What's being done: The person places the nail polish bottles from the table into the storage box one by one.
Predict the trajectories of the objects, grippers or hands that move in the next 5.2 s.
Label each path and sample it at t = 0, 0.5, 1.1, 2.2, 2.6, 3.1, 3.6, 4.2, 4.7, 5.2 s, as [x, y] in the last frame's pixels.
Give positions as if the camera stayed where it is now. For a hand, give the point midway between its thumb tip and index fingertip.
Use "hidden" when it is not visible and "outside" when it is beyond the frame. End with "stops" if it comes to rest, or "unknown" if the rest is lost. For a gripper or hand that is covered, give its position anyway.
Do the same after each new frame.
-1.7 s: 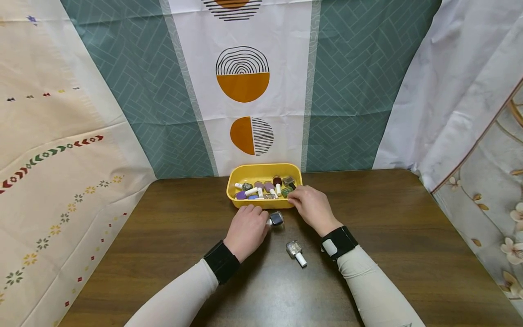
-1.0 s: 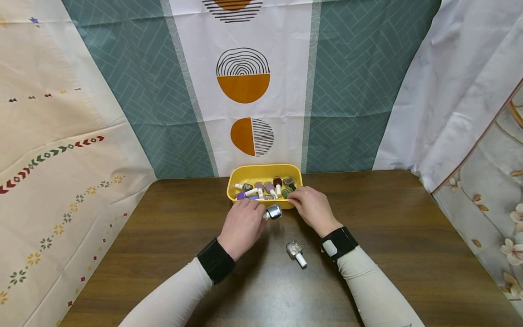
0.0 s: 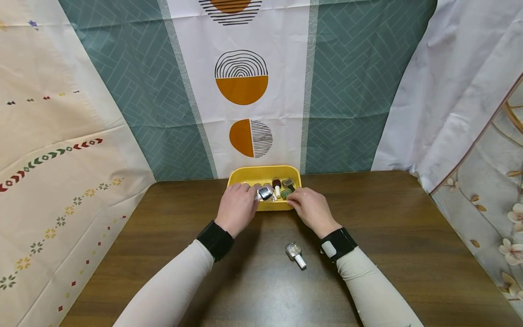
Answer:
dark blue nail polish bottle: [264, 193] [260, 187] [256, 186] [252, 192] stops
left hand: [255, 198] [249, 192] [248, 190] [247, 195] [244, 202] [243, 203] [240, 205] stops
right hand: [285, 202] [285, 203] [285, 202] [285, 202] [284, 203] [284, 203] [284, 203] [283, 203] [286, 209] [287, 234]

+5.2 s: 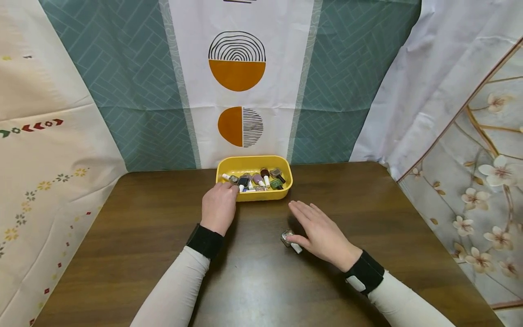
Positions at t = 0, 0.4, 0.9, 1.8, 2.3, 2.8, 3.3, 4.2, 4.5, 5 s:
silver glitter nail polish bottle: [288, 239] [288, 239] [288, 239] [289, 240] [288, 239] [288, 238] [290, 215] [272, 178] [269, 175] [263, 177]
right hand: [286, 223] [289, 235] [293, 246] [298, 249] [297, 246] [296, 244] [298, 223] [280, 185] [276, 181] [271, 182]

